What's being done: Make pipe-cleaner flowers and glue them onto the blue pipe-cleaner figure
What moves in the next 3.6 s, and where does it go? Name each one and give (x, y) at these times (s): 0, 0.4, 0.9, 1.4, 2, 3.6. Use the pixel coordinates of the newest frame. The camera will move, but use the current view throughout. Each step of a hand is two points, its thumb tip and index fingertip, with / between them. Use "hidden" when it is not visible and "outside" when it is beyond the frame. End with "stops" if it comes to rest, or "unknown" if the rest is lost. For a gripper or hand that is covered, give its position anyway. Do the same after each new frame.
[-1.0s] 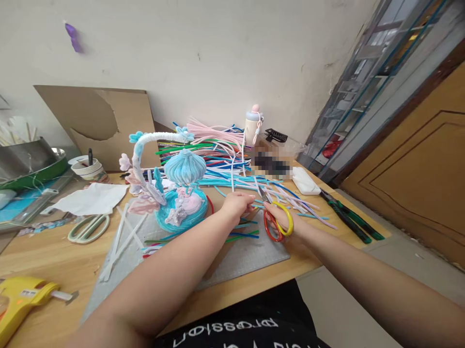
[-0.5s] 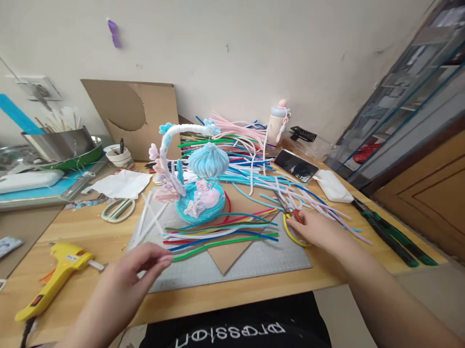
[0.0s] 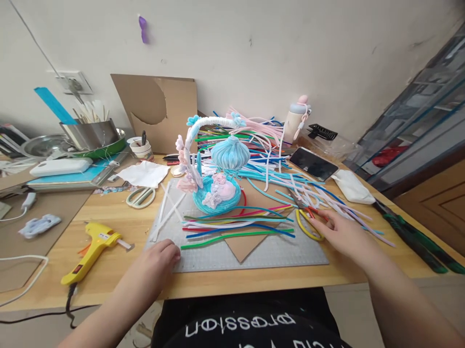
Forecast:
left hand: (175, 254)/(177, 265) (175, 258)/(172, 266) (173, 257)/(173, 264) (171, 256)/(173, 262) (171, 257)/(174, 258) (205, 250)/(200, 254)

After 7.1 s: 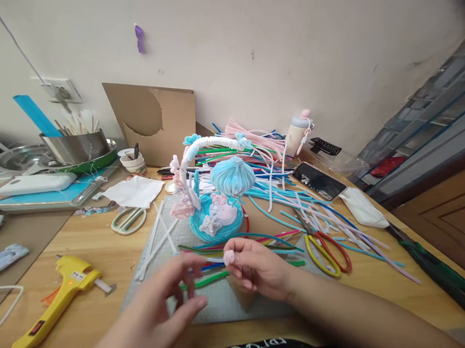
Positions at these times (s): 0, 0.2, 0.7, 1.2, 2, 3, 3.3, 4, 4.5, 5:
small pale pink pipe-cleaner flower: (229, 257) (228, 262) (227, 267) (230, 264) (228, 264) (231, 262) (232, 259) (230, 264) (232, 272) (230, 259)
left hand: (199, 299)/(200, 280) (233, 261)/(234, 264) (224, 267)/(233, 266) (233, 271)/(234, 262) (227, 257)/(228, 261) (229, 263)/(224, 255) (231, 264)/(227, 259) (229, 258)/(228, 267) (232, 264)/(231, 269) (234, 267)/(227, 254)
right hand: (228, 259)/(227, 260) (228, 264)/(227, 263) (227, 262)/(227, 265) (223, 260)/(229, 263) (228, 259)/(229, 267) (231, 258)/(233, 264) (232, 259)/(233, 261) (233, 264)/(230, 265) (231, 267)/(233, 273) (235, 261)/(233, 261)

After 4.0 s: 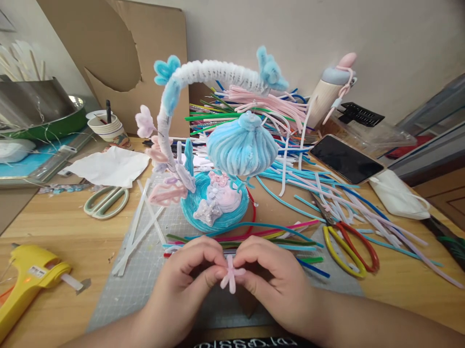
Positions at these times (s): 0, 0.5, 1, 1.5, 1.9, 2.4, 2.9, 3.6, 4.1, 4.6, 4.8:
small pale pink pipe-cleaner flower: (232, 275) (234, 291) (231, 268) (232, 261) (231, 262) (234, 292) (232, 273) (228, 267) (226, 267) (225, 265) (227, 268)
left hand: (230, 265)/(229, 277) (236, 282)/(234, 285) (237, 280)/(227, 262) (226, 264)/(231, 268) (229, 266)/(231, 268) (243, 290)/(238, 303) (229, 271)/(233, 278) (240, 272)/(230, 274) (240, 271)/(229, 272) (238, 273)/(227, 271) (237, 270)/(228, 276)
right hand: (236, 274)/(231, 277) (233, 285)/(236, 289) (238, 269)/(237, 270) (235, 262)/(232, 270) (235, 262)/(231, 269) (237, 293)/(232, 300) (241, 267)/(234, 261) (240, 274)/(229, 273) (241, 271)/(222, 270) (238, 270)/(231, 274) (241, 278)/(233, 285)

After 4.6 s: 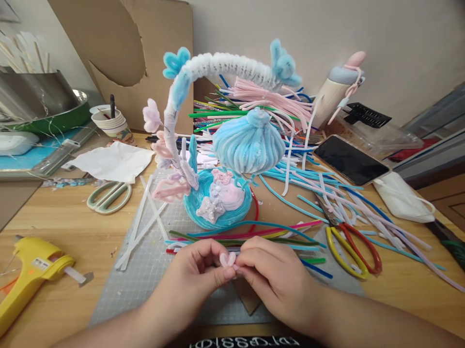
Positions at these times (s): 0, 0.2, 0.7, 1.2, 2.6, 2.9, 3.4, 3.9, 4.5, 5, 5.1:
small pale pink pipe-cleaner flower: (228, 262) (230, 265) (231, 263) (232, 275) (231, 271) (229, 263) (231, 268) (233, 279) (233, 273) (232, 262) (231, 261)
left hand: (242, 271)/(230, 268) (240, 267)/(231, 273) (242, 267)/(232, 266) (240, 261)/(231, 280) (241, 257)/(233, 276) (243, 267)/(234, 271) (243, 277)/(230, 280) (249, 287)/(236, 283) (248, 275)/(234, 276) (237, 256)/(233, 265) (237, 258)/(232, 265)
right hand: (241, 268)/(234, 272) (244, 276)/(236, 283) (241, 258)/(240, 263) (239, 276)/(234, 282) (240, 266)/(233, 274) (240, 268)/(238, 275) (241, 274)/(245, 286) (238, 274)/(234, 273) (241, 276)/(247, 290) (240, 263)/(237, 270) (241, 263)/(235, 269)

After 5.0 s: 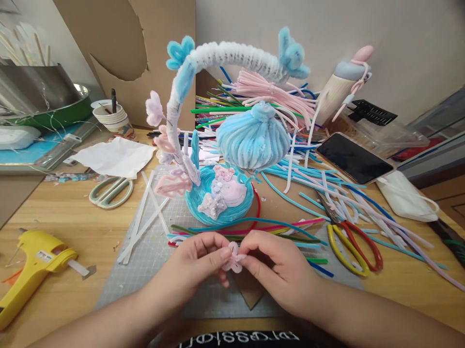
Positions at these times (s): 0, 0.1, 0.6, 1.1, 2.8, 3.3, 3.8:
small pale pink pipe-cleaner flower: (233, 257) (233, 256) (237, 265) (236, 255) (224, 239) (227, 243) (230, 243)
left hand: (239, 251)/(235, 260) (239, 253)/(233, 260) (247, 263)/(235, 270) (233, 257)/(232, 263) (230, 245)/(223, 246) (231, 252)/(227, 252) (232, 255)/(225, 257)
right hand: (242, 258)/(238, 265) (242, 258)/(236, 264) (234, 264)/(244, 270) (243, 237)/(241, 263) unknown

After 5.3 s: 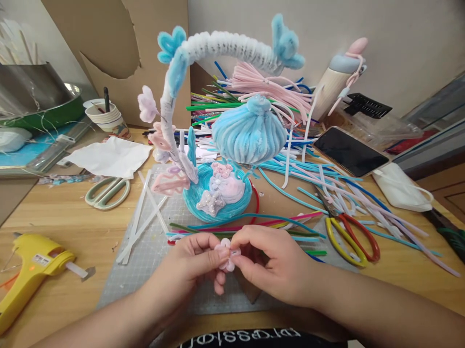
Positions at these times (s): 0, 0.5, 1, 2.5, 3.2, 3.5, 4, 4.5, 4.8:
left hand: (235, 248)/(228, 262) (235, 250)/(229, 266) (242, 257)/(232, 268) (242, 256)/(232, 259) (231, 248)/(229, 257) (236, 250)/(227, 258) (238, 256)/(226, 260) (238, 256)/(228, 261) (236, 250)/(232, 254)
right hand: (237, 258)/(230, 261) (236, 260)/(233, 264) (239, 258)/(229, 261) (238, 259)/(230, 256) (237, 253)/(224, 253) (234, 257)/(230, 258) (236, 258)/(234, 259) (240, 265)/(235, 261) (237, 255)/(226, 256)

